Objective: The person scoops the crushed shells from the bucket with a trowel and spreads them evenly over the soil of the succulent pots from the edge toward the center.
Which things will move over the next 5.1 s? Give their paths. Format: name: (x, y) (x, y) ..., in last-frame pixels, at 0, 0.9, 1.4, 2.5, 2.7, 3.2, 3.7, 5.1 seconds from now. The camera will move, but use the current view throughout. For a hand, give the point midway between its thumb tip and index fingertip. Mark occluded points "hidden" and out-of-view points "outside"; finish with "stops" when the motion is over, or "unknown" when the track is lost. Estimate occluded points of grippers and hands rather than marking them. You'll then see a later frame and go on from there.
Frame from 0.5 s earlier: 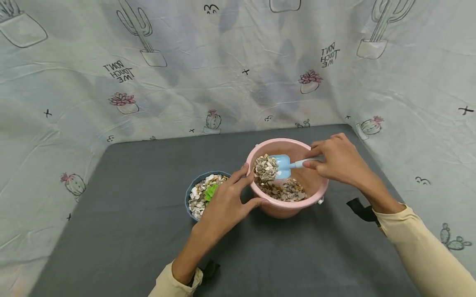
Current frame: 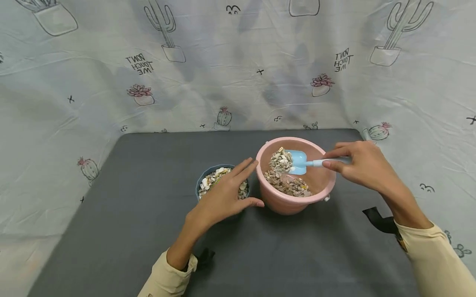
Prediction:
light blue plastic trowel: (302, 163) (246, 189) (229, 189) (233, 170) (237, 167) (238, 170) (294, 162) (288, 180)
left hand: (258, 184) (211, 192) (205, 192) (204, 193) (205, 192) (206, 192) (217, 194) (267, 200)
right hand: (321, 163) (263, 187) (243, 185) (250, 169) (253, 169) (261, 165) (317, 158) (304, 182)

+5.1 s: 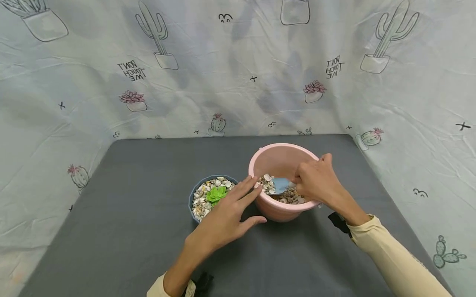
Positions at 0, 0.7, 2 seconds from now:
light blue plastic trowel: (283, 185) (288, 173) (244, 206)
left hand: (262, 205) (243, 198) unknown
right hand: (299, 186) (306, 171) (275, 201)

